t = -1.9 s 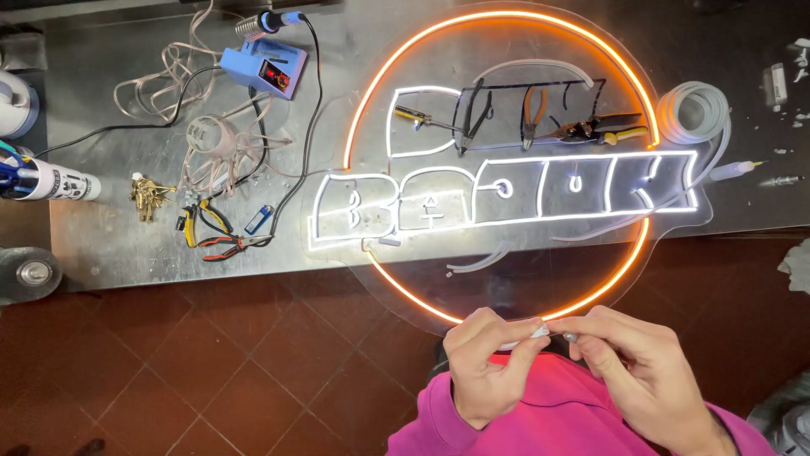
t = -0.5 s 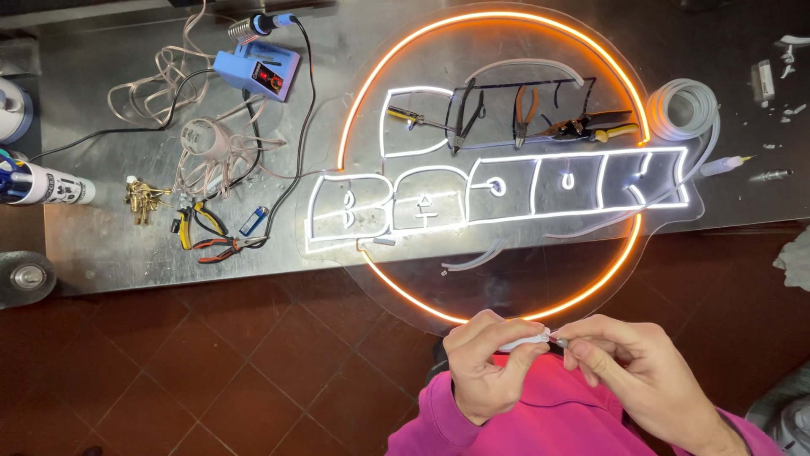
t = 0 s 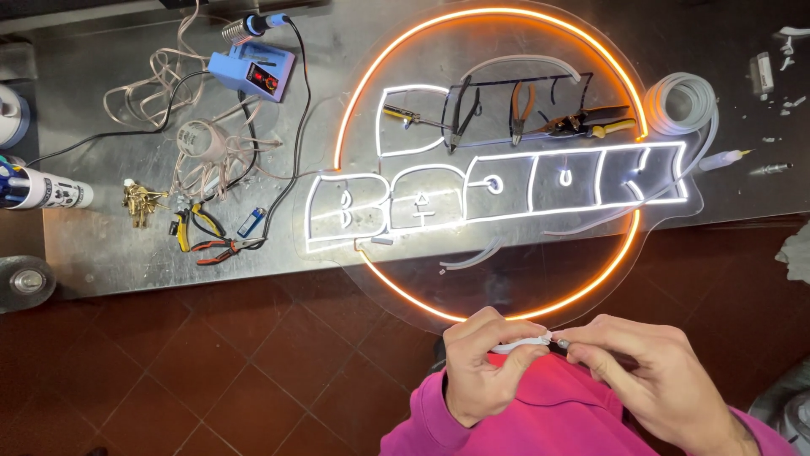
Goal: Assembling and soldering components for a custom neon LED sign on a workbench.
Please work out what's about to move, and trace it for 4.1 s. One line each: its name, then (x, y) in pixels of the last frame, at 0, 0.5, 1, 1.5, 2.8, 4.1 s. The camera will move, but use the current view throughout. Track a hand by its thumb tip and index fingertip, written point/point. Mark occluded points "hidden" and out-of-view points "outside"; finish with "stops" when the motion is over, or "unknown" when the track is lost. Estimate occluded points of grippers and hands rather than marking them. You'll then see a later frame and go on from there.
metal craft knife: (561, 343) (560, 345) (547, 343) (546, 347) (561, 330) (469, 278)
short white LED neon strip: (520, 343) (526, 347) (527, 344) (529, 349) hidden (410, 347)
left hand: (544, 348)/(541, 332) (555, 353)/(547, 336) (546, 352)/(538, 335) (544, 358)/(535, 343) (520, 341)/(521, 331) (415, 350)/(412, 348)
right hand: (577, 362)/(559, 346) (573, 362)/(560, 343) (555, 359)/(546, 343) (555, 364)/(539, 346) (531, 340)/(538, 349) (454, 285)/(444, 276)

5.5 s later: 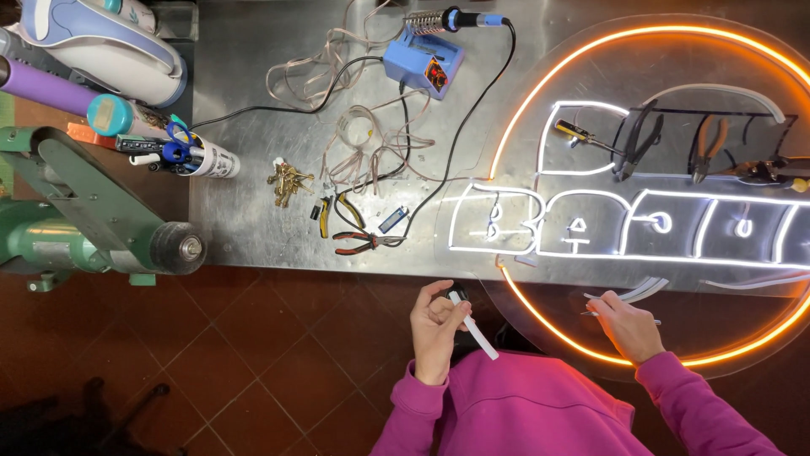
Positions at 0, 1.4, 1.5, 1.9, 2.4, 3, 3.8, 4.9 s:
metal craft knife: (618, 317) (659, 345) (665, 340) (695, 324) (702, 311) (722, 321) (743, 318) (776, 354)
short white LED neon strip: (472, 326) (548, 281) (557, 278) (598, 281) (617, 272) stops
curved white LED neon strip: (630, 293) (630, 293) (630, 293) (630, 293) (630, 293) (630, 293) (647, 291) (706, 334)
left hand: (466, 307)/(452, 283) (566, 281)/(560, 275) (570, 281)/(564, 273) (588, 289)/(596, 279) (612, 272)/(615, 270) (661, 297)/(667, 291) (689, 293)/(679, 287) (784, 352)/(803, 355)
right hand: (601, 312)/(597, 301) (641, 340)/(637, 335) (649, 339)/(646, 329) (682, 322)/(679, 309) (690, 309)/(684, 299) (709, 316)/(704, 308) (756, 330)/(734, 319) (786, 367)/(794, 377)

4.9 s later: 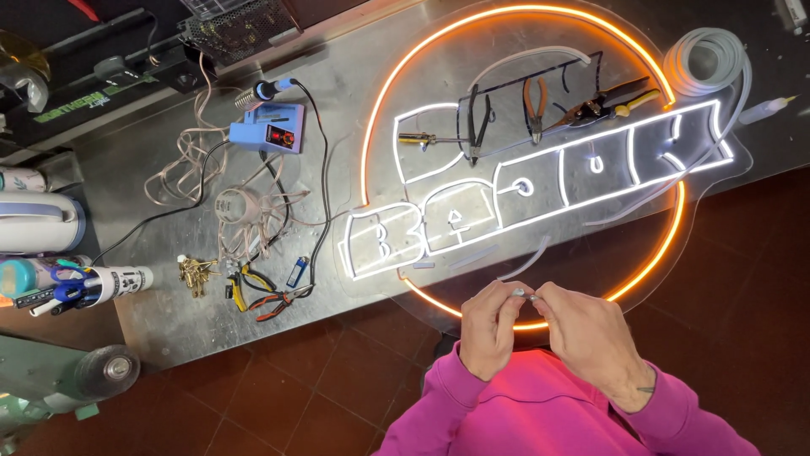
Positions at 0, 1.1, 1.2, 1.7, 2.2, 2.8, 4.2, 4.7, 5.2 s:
metal craft knife: (534, 298) (544, 308) (543, 308) (543, 306) (543, 306) (586, 309) (545, 337) (557, 327) (554, 342)
curved white LED neon strip: (516, 293) (501, 297) (501, 297) (494, 297) (504, 295) (491, 294) (484, 314) stops
left hand: (518, 299)/(531, 295) (531, 315)/(541, 313) (530, 315)/(539, 312) (528, 313)/(536, 304) (532, 317)/(544, 308) (527, 307)/(535, 298) (560, 358)/(579, 348) (533, 339)/(534, 333) (535, 345)/(533, 335)
right hand: (543, 306)/(551, 312) (549, 314)/(558, 323) (547, 313)/(557, 320) (548, 316)/(558, 319) (548, 317)/(556, 318) (553, 320)/(558, 308) (556, 351)/(555, 352) (570, 340)/(543, 327) (568, 357)/(547, 338)

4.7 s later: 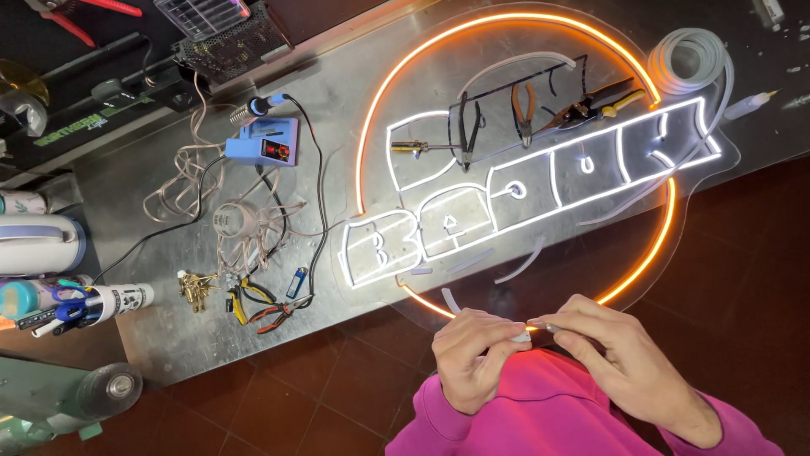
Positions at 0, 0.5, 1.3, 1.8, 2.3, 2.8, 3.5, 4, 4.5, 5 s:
metal craft knife: (547, 328) (544, 342) (537, 349) (544, 355) (540, 352) (535, 349) (538, 356) (542, 354) (506, 335) (348, 269)
curved white LED neon strip: (481, 327) (478, 327) (499, 332) (499, 336) (501, 335) (495, 337) (500, 340) (482, 340) (433, 374) (405, 346)
left hand: (523, 340)/(522, 334) (524, 346)/(522, 336) (534, 357)/(527, 348) (536, 367)/(530, 354) (535, 361)/(531, 353) (532, 359)/(530, 347) (535, 369)/(528, 356) (533, 365)/(527, 353) (480, 341)/(472, 332) (411, 348)/(412, 343)
right hand: (560, 341)/(533, 329) (558, 357)/(537, 339) (551, 360)/(534, 344) (552, 367)/(533, 352) (554, 366)/(538, 347) (549, 364)/(536, 344) (550, 366)/(529, 347) (555, 366)/(534, 351) (493, 342)/(484, 340) (343, 287)/(305, 251)

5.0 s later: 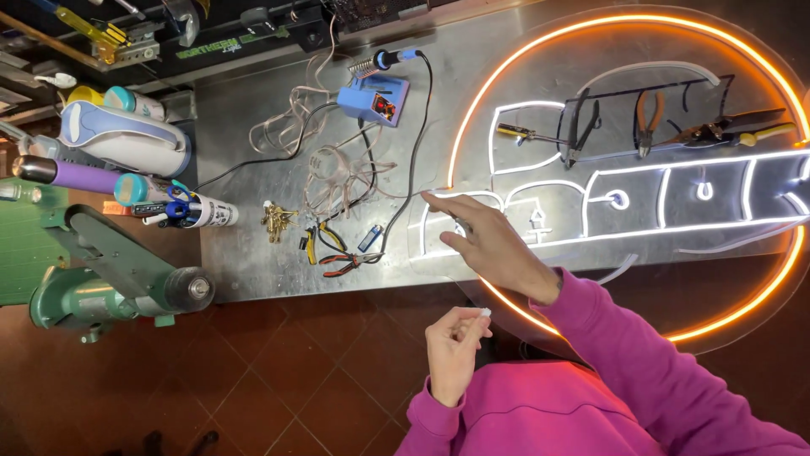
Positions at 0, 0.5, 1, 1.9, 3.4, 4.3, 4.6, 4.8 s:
metal craft knife: (461, 224) (558, 304) (621, 333) (590, 325) (592, 340) (605, 334) stops
curved white LED neon strip: (481, 317) (503, 323) (541, 318) (563, 323) (545, 326) (568, 320) stops
left hand: (487, 321)/(488, 316) (508, 317)/(507, 287) (526, 298)/(533, 299) (577, 325)/(588, 318) (585, 337)/(592, 337) (607, 338)/(603, 347) (602, 334)/(605, 338) (604, 333)/(606, 337)
right hand: (449, 241)/(425, 196) (520, 318)/(514, 318) (580, 339)/(569, 337) (600, 342)/(592, 329) (596, 349)/(607, 369) (605, 340)/(615, 364) stops

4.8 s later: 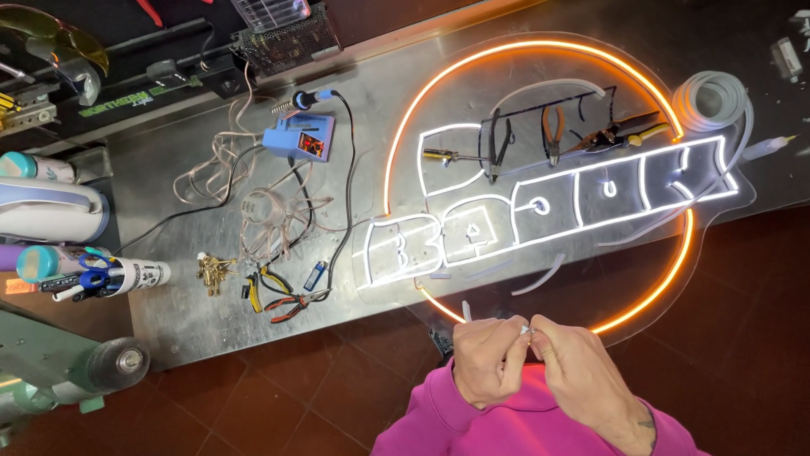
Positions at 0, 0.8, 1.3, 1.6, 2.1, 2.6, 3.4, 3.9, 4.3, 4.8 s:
metal craft knife: (532, 331) (530, 330) (526, 329) (535, 332) (576, 336) (561, 348) (561, 348) (549, 361) (547, 367) (546, 368)
curved white LED neon strip: (487, 327) (485, 327) (484, 325) (483, 329) (491, 341) (524, 375) (503, 358) (497, 356) (512, 364) (523, 364)
left hand: (523, 335)/(524, 339) (524, 332)/(525, 337) (515, 336)/(526, 323) (511, 336)/(520, 333) (527, 353)/(528, 354) (554, 399)/(556, 380) (539, 367)/(535, 357) (534, 365)/(531, 354) (541, 371)/(535, 357) (546, 374)/(540, 359)
right hand: (532, 336)/(547, 359) (531, 333)/(545, 355) (527, 333)/(532, 345) (522, 350)/(529, 349) (541, 351)/(537, 350) (556, 390)/(556, 387) (573, 360)/(544, 349) (567, 379)/(547, 356) (560, 383)/(552, 370) (553, 383)/(545, 365)

